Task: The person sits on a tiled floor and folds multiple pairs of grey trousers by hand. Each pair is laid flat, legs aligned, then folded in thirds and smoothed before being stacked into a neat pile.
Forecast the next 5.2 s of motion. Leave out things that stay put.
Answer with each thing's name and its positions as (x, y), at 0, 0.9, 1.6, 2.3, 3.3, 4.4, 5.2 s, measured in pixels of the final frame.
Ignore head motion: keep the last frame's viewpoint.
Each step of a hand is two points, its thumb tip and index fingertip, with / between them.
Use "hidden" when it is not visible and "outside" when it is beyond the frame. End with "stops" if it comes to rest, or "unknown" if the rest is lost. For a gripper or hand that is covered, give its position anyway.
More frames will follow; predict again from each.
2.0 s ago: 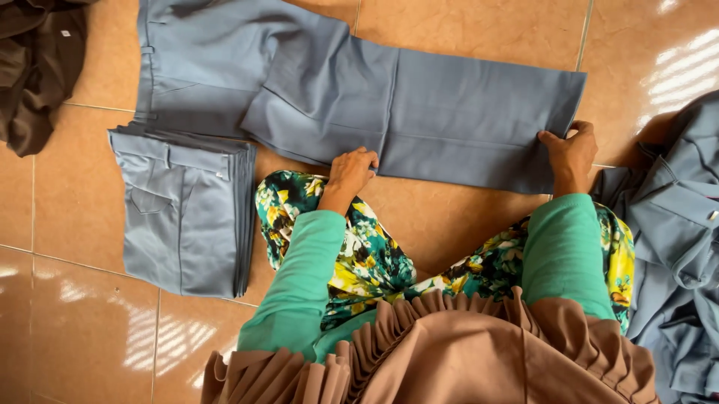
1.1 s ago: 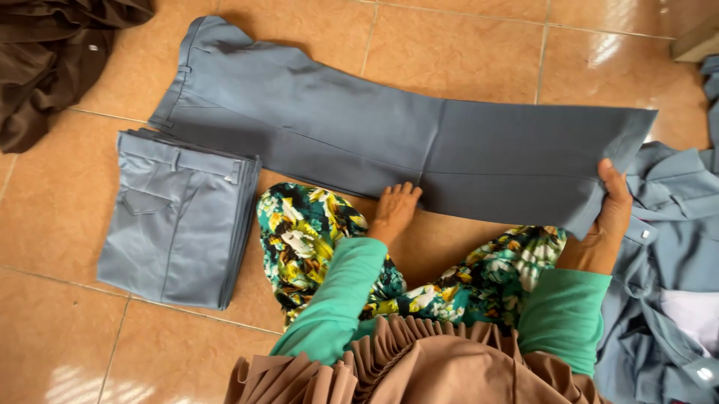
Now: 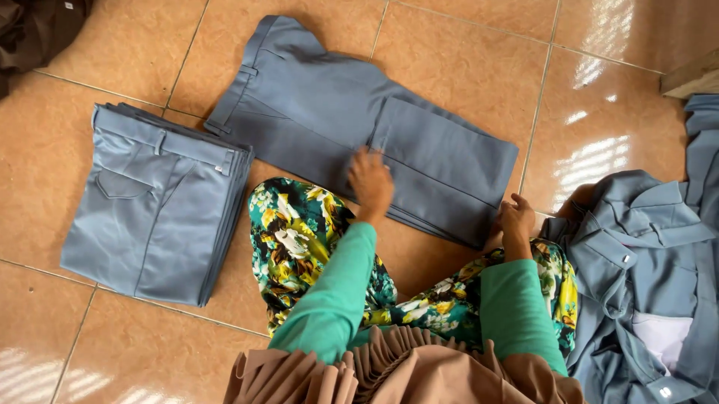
grey trousers: (365, 135) (431, 145) (430, 152) (433, 155) (441, 150) (444, 165) (394, 140)
left hand: (388, 172)/(383, 155) (409, 199)/(420, 172) (445, 221)/(436, 229) (441, 146)/(451, 141) (526, 125)/(518, 129) (389, 172)/(362, 164) (433, 121)/(394, 118)
right hand: (501, 200)/(512, 193) (574, 168)/(582, 181) (441, 198)/(443, 187) (472, 215)/(485, 209) (458, 212)/(464, 218) (446, 229)/(473, 200) (444, 221)/(442, 219)

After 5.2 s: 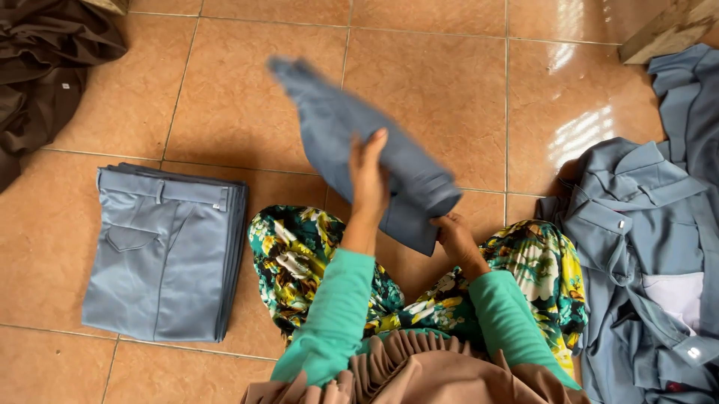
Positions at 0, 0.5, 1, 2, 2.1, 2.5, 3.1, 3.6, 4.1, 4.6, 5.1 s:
grey trousers: (365, 151) (413, 163) (419, 170) (412, 154) (413, 154) (417, 155) (418, 167) (421, 156) (420, 149) stops
left hand: (387, 127)/(359, 132) (346, 188)/(329, 174) (351, 193)/(346, 189) (377, 146)/(383, 138) (394, 152)/(399, 139) (366, 151)/(364, 138) (372, 115)/(357, 110) (365, 107)/(355, 103) (418, 130)/(414, 109) (423, 167)/(421, 144) (367, 171)/(354, 156)
right hand: (430, 219)/(429, 218) (453, 211)/(471, 202) (473, 203)/(485, 192) (400, 130)/(395, 119) (404, 123)/(400, 116) (395, 148)/(388, 142) (480, 122)/(489, 121) (485, 113)/(493, 113) (446, 125)/(461, 109) (428, 160)/(438, 140) (458, 188)/(475, 169)

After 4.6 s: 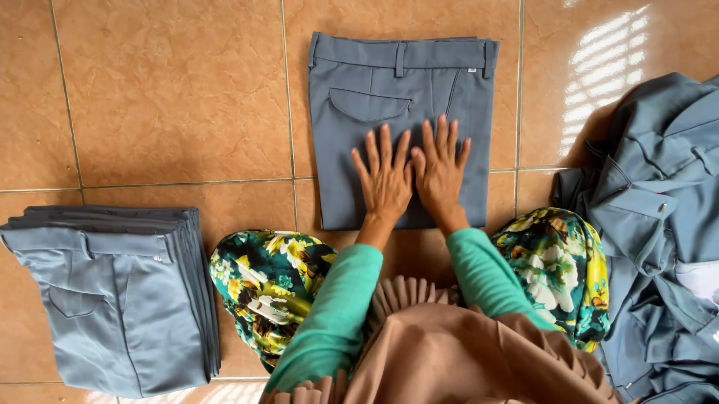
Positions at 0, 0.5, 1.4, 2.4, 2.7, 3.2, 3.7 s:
grey trousers: (402, 132) (402, 132) (382, 181) (7, 326) (92, 331) (109, 317) (82, 338)
left hand: (410, 158)/(404, 130) (340, 172)/(320, 156) (402, 249)/(382, 238) outside/(32, 389) (153, 385)/(134, 379) (174, 366)/(144, 377) (139, 292)/(99, 289)
right hand: (415, 148)/(427, 120) (456, 173)/(477, 147) (442, 158)/(464, 162) (42, 170)/(45, 124) (145, 253)/(166, 216) (171, 258)/(183, 223) (166, 265)/(131, 248)

